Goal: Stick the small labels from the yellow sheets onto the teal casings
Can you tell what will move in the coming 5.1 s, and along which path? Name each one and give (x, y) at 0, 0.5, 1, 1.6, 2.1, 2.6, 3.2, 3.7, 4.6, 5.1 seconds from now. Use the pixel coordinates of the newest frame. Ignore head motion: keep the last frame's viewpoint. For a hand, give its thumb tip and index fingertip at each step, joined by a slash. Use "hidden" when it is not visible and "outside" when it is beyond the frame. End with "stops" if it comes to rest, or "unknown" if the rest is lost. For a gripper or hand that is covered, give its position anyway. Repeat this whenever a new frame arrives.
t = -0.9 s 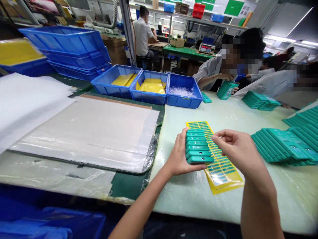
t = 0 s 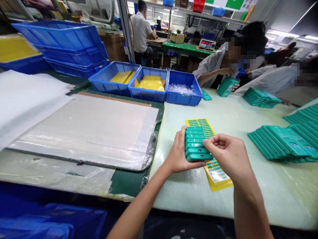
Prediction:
small teal label strip: hidden hidden hidden (219, 175) (221, 160) (200, 152) (217, 177) (238, 140) (198, 157) (198, 157)
right hand: (203, 141)/(206, 146) (200, 139)/(212, 147) (225, 170)/(226, 175) (218, 171)/(220, 172) (235, 158)/(233, 164) (209, 143)/(212, 145) (203, 146)/(206, 150) (243, 137)/(249, 135) (204, 153)/(208, 151) (206, 148)/(204, 138)

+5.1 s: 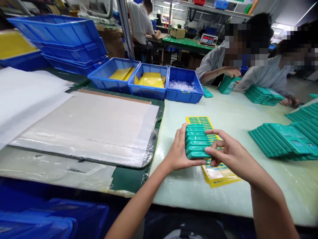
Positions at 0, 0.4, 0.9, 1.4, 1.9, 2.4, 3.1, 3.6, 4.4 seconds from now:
right hand: (206, 146)/(204, 135) (190, 147)/(199, 118) (202, 149)/(201, 146) (195, 145)/(196, 151) (209, 135)/(208, 140) (211, 130)/(213, 135) (193, 128)/(194, 130) (192, 128)/(194, 131) (213, 114)/(215, 119)

